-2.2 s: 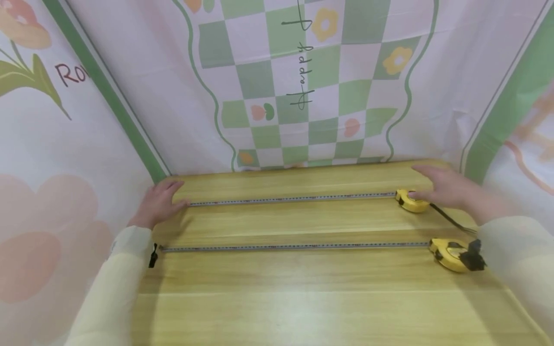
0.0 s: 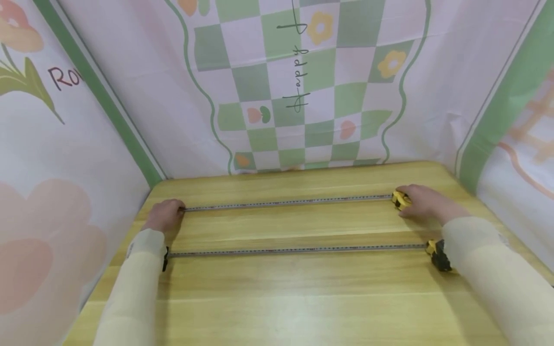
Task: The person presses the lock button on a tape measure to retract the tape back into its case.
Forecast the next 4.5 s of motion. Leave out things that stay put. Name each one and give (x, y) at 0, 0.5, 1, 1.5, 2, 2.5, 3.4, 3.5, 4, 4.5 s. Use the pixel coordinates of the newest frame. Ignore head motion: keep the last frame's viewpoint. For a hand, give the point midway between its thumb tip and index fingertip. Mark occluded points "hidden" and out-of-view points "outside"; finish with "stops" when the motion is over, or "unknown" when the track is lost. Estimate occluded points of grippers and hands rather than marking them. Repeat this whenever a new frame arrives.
yellow tape measure: (403, 200) (402, 200) (405, 197) (411, 188) (419, 181) (427, 174) (432, 169) (432, 168) (435, 168) (438, 169)
left hand: (196, 211) (195, 211) (195, 208) (194, 203) (189, 197) (183, 189) (174, 185) stops
right hand: (409, 201) (409, 201) (413, 198) (418, 188) (424, 182) (432, 175) (434, 177) (435, 178) (437, 181) (441, 183)

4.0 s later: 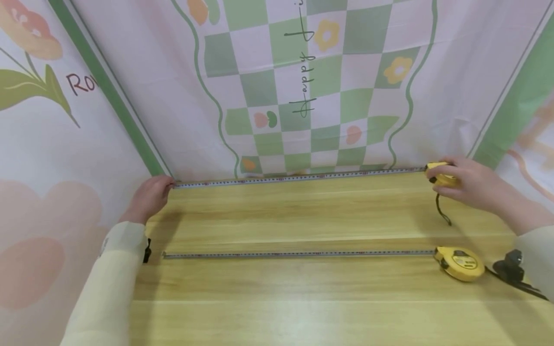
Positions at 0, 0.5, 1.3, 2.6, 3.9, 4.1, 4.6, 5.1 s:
yellow tape measure: (441, 174) (445, 175) (452, 176) (456, 178) (452, 179) stops
left hand: (184, 186) (185, 185) (188, 185) (185, 184) (191, 185) (192, 185) (193, 185) (200, 182)
right hand: (444, 186) (448, 188) (459, 176) (458, 182) (454, 180) (451, 181) stops

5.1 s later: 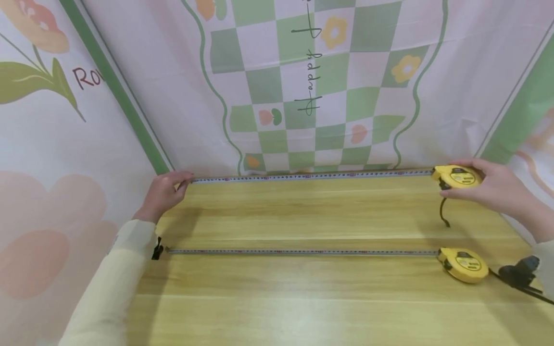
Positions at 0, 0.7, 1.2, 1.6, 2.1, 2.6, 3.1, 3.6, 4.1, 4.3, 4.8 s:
yellow tape measure: (456, 178) (462, 178) (458, 178) (456, 177) (453, 178) (450, 177) (445, 178) (442, 180) (439, 180) (436, 179) (432, 179)
left hand: (204, 179) (206, 178) (212, 178) (216, 177) stops
right hand: (457, 178) (461, 178) (459, 178) (458, 178) (454, 178) (450, 177) (447, 179) (444, 181) (441, 179) (439, 179) (435, 179)

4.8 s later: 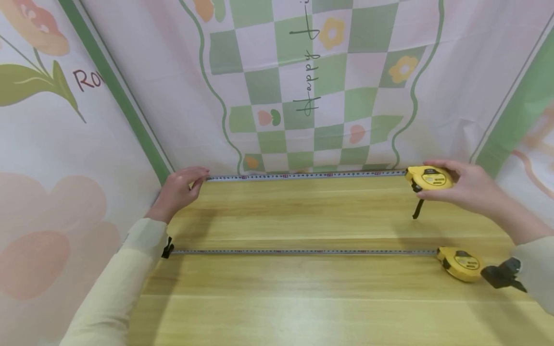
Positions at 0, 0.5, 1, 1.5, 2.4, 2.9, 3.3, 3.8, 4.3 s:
yellow tape measure: (429, 179) (425, 179) (422, 179) (418, 179) (409, 179) (402, 179) (398, 180) (394, 180) (390, 179)
left hand: (219, 176) (222, 177) (225, 176) (228, 176) (233, 177) (233, 178) (237, 179) (238, 179) (244, 178)
right hand: (433, 179) (428, 179) (426, 179) (422, 179) (412, 180) (405, 178) (401, 180) (397, 180) (392, 180)

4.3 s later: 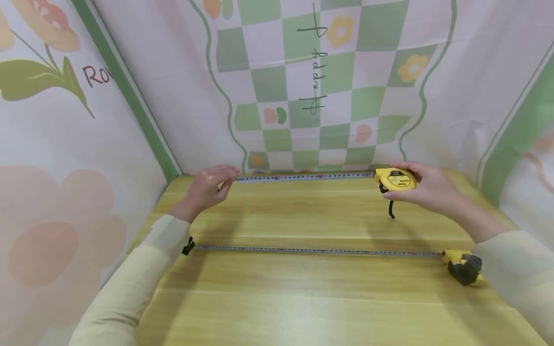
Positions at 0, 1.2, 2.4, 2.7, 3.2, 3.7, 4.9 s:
yellow tape measure: (396, 180) (390, 181) (381, 180) (380, 180) (376, 181) (374, 181) (365, 182)
left hand: (248, 176) (255, 177) (266, 177) (267, 177) (272, 178) (278, 177) (290, 178)
right hand: (399, 181) (393, 181) (383, 181) (383, 181) (380, 181) (376, 181) (368, 183)

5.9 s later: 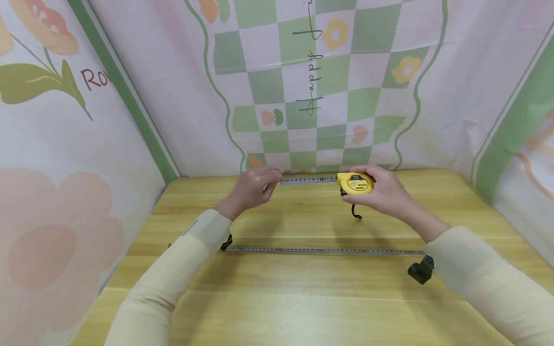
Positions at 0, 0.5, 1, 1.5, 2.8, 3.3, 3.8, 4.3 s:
yellow tape measure: (356, 184) (351, 184) (348, 183) (344, 184) (336, 185) stops
left hand: (292, 180) (297, 179) (302, 178) (307, 179) (319, 180) (322, 180) stops
right hand: (357, 184) (353, 185) (350, 186) (346, 186) (338, 188) stops

